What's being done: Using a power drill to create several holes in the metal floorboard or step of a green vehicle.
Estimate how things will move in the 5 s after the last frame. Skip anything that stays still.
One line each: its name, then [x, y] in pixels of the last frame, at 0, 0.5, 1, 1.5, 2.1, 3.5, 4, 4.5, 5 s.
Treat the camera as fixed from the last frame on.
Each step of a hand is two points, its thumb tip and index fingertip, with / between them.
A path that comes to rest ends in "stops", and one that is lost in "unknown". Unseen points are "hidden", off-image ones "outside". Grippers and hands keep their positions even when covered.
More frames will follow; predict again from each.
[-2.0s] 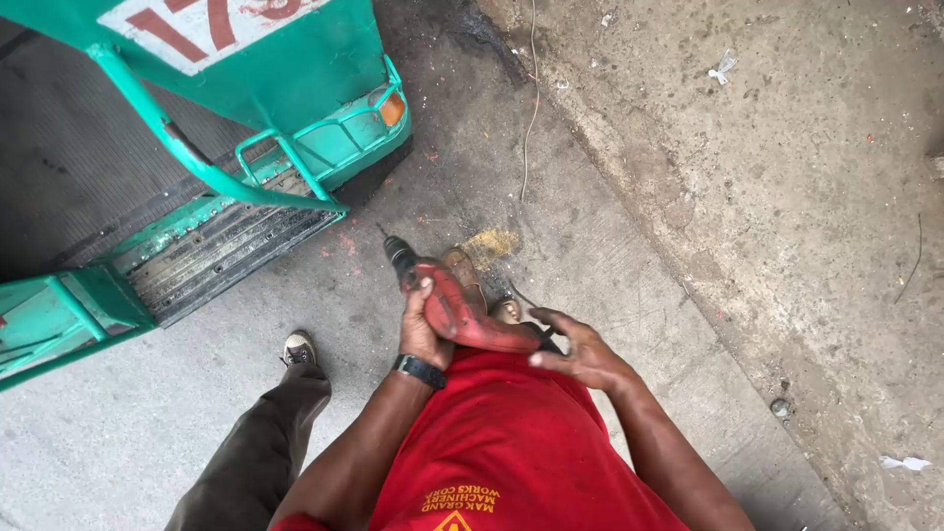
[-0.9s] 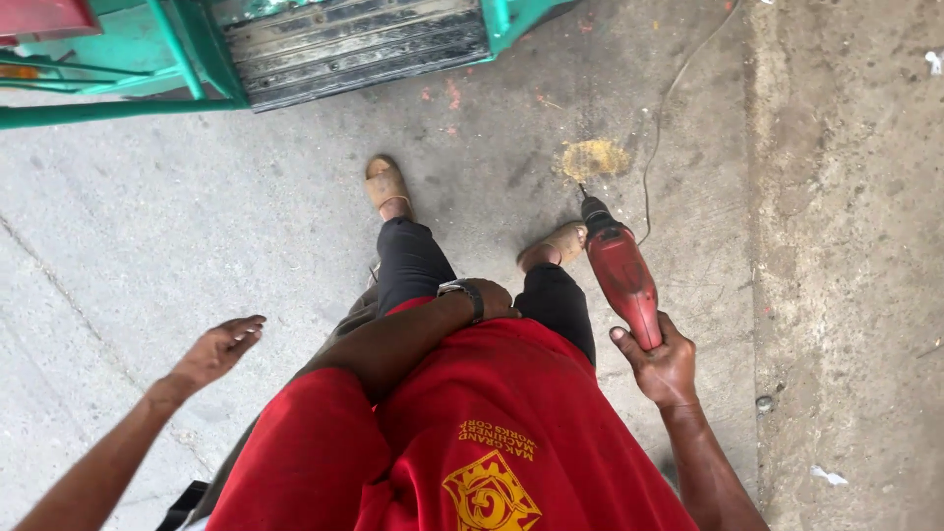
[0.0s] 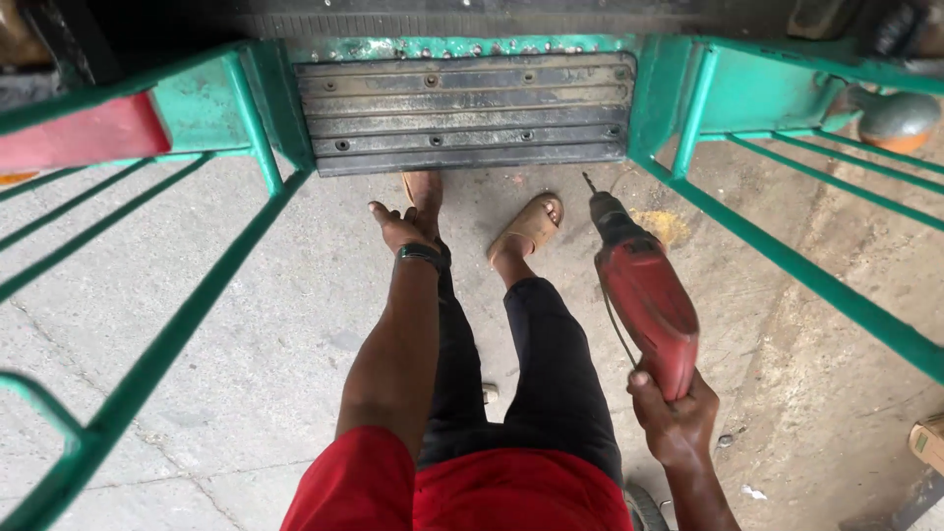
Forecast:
red power drill: [643, 295] [621, 233] [593, 182] [592, 189] [624, 274] [635, 310] [629, 292] [606, 238] [578, 167]
left hand: [371, 205]/[409, 210] [354, 181]/[388, 161] [355, 167]/[381, 150] [353, 172]/[379, 160] [469, 139]/[451, 149] unknown
right hand: [635, 372]/[637, 385] [621, 308]/[624, 313] [599, 257]/[604, 270] [602, 264]/[615, 264] [618, 337]/[619, 354] [628, 368]/[626, 381] [620, 347]/[628, 356] [593, 275]/[619, 263] [560, 199]/[584, 189]

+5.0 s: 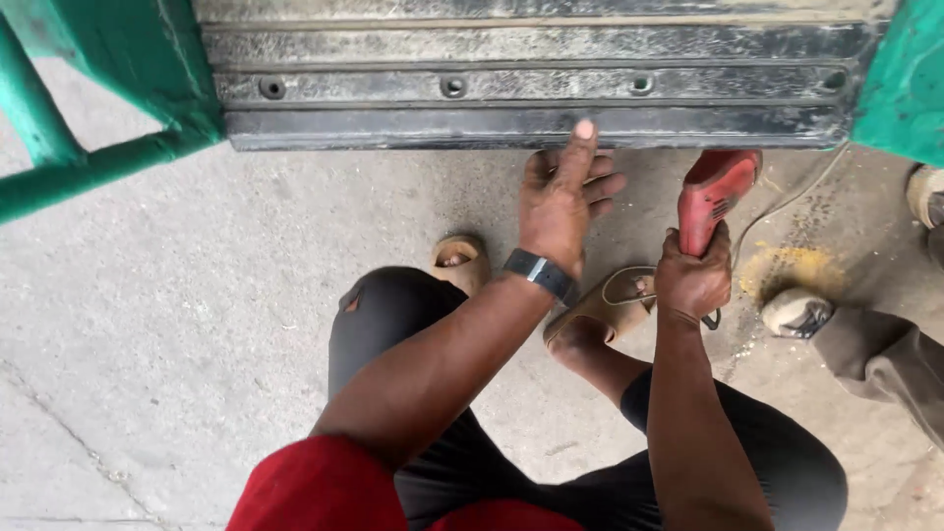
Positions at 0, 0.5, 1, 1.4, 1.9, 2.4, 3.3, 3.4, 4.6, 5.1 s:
red power drill: [714, 189] [656, 160] [626, 204] stops
left hand: [582, 131]/[577, 155] [566, 151]/[583, 173] [245, 194]/[234, 179] [264, 165]/[240, 167] [257, 147]/[250, 166] [249, 169]/[242, 151] [255, 174]/[269, 120] [254, 172]/[267, 121] [251, 171]/[264, 125] [255, 185]/[250, 139]
right hand: [669, 239]/[716, 225] [602, 226]/[637, 214] [819, 178]/[827, 170] [808, 152]/[822, 157] [813, 147]/[823, 163] [825, 134]/[828, 163] [824, 137]/[823, 162] [824, 138]/[822, 167] [473, 158]/[479, 84] [472, 159]/[492, 81]

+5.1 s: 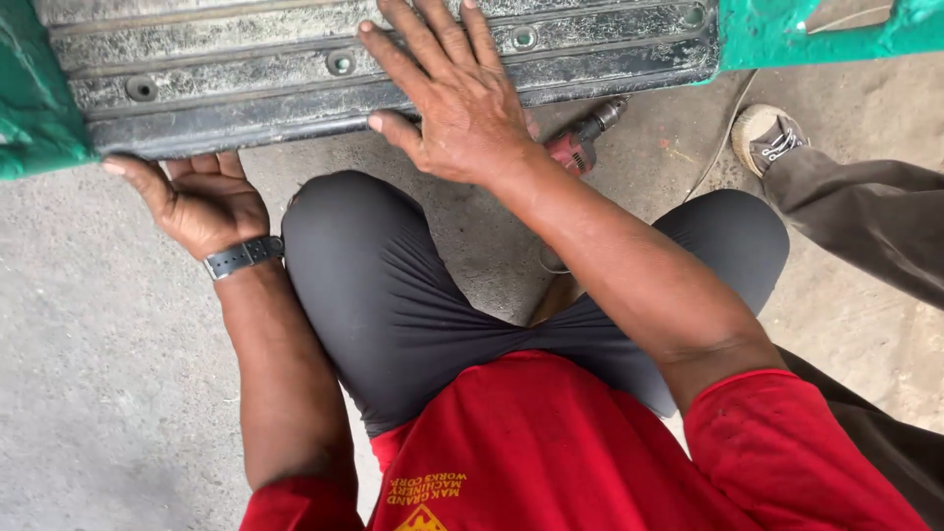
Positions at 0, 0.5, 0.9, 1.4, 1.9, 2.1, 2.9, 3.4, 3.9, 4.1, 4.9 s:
red power drill: [569, 149] [569, 149] [569, 149] [551, 170] [544, 167] [544, 162] [605, 197] [871, 390] outside outside outside
left hand: [115, 176]/[124, 150] [129, 191]/[102, 184] [447, 15]/outside [459, 5]/outside [459, 13]/outside [462, 15]/outside outside outside outside outside outside
right hand: [367, 120]/[369, 28] [467, 20]/outside [477, 30]/outside [530, 215]/[539, 215] [522, 228]/[544, 208] [520, 218]/[545, 202] [581, 256]/[595, 260] outside outside/[933, 313] outside/[805, 233] [806, 269]/[753, 224]

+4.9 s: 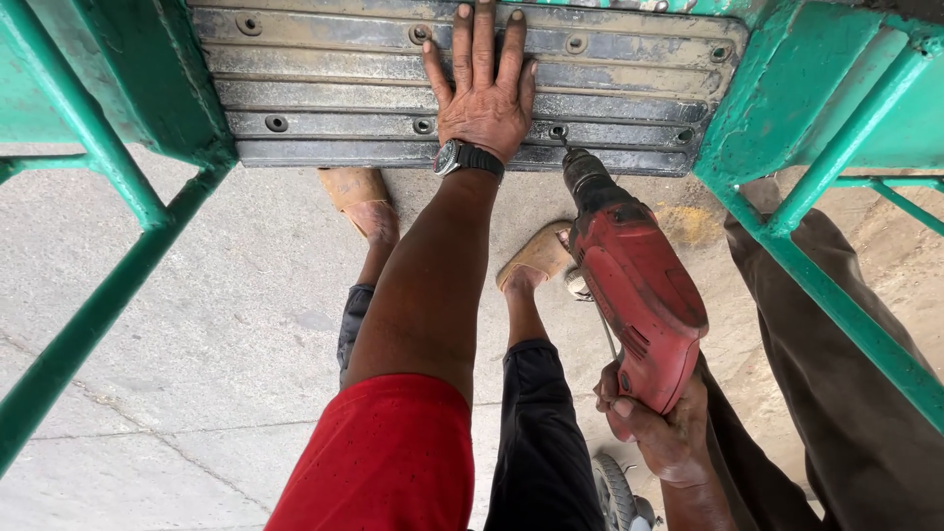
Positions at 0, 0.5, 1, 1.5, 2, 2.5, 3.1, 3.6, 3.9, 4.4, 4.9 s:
red power drill: [634, 280] [616, 269] [616, 256] [630, 251] [641, 270] [643, 276] [626, 284] [605, 346] [584, 368] [632, 364] [622, 303]
left hand: [532, 66]/[516, 15] [534, 65]/[517, 14] [532, 66]/[516, 16] [530, 67]/[514, 17] [529, 67]/[513, 18] [528, 67]/[511, 18] [524, 63]/[508, 19] [521, 226]/[513, 171] [567, 345]/[583, 281] [552, 244]/[552, 247] unknown
right hand: [615, 399]/[618, 361] [599, 356]/[635, 325] [603, 355]/[666, 299] [621, 342]/[708, 274] [632, 351]/[714, 293] [632, 354]/[708, 300] [617, 359]/[696, 311] [599, 420]/[679, 391] [586, 438]/[632, 429] [614, 438]/[700, 404] [608, 381]/[697, 333]

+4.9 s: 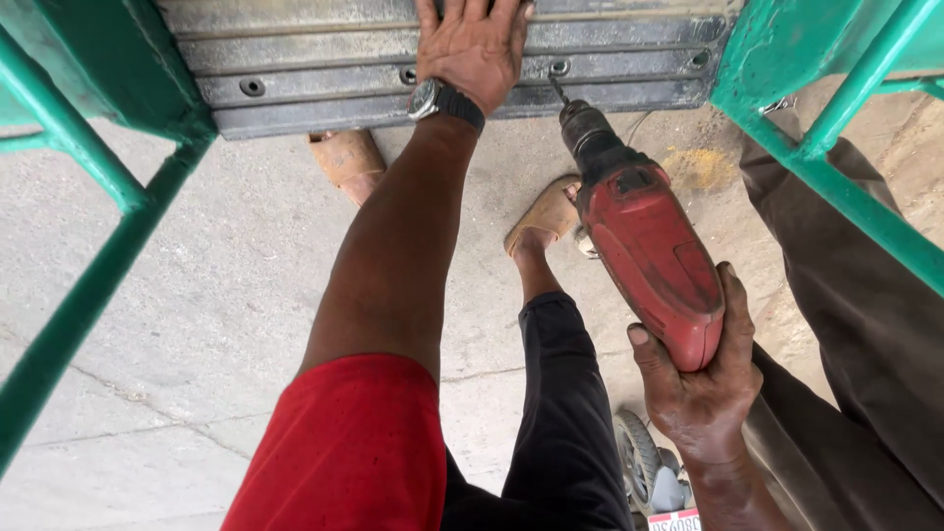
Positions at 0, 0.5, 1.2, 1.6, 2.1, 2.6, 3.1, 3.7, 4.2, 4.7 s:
red power drill: [649, 251] [661, 221] [656, 203] [654, 185] [647, 187] [644, 190] [643, 184] [639, 183] [642, 180] [641, 153]
right hand: [639, 336]/[735, 275] [654, 316]/[758, 245] [654, 300]/[753, 218] [648, 281]/[748, 191] [640, 280]/[743, 193] [635, 282]/[729, 197] [638, 282]/[729, 190] [639, 279]/[721, 183] [641, 278]/[724, 185] [629, 220]/[700, 131]

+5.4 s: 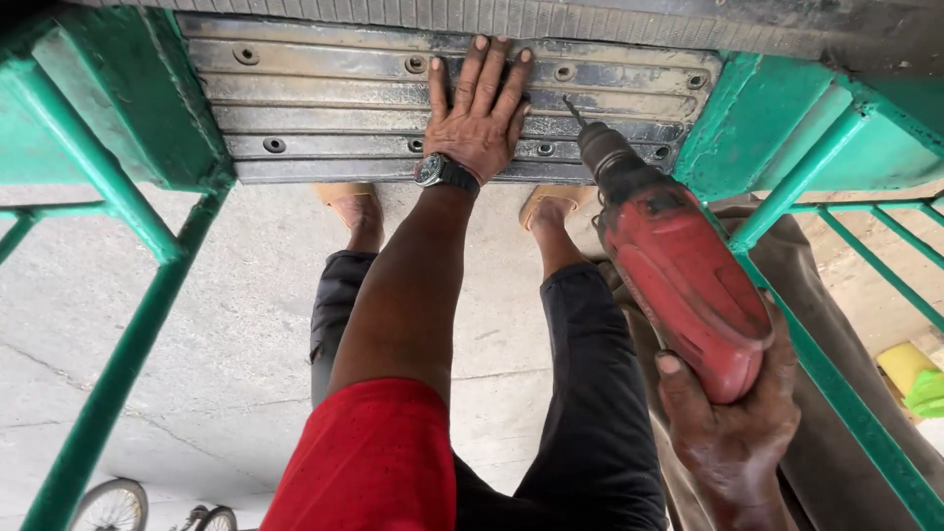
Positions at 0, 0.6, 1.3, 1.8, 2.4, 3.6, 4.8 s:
red power drill: [677, 270] [670, 232] [662, 207] [657, 194] [648, 192] [640, 194] [687, 232]
right hand: [665, 361]/[768, 302] [659, 320]/[762, 258] [652, 299]/[758, 221] [649, 286]/[752, 202] [648, 284]/[738, 196] [645, 287]/[731, 192] [682, 327]/[789, 243]

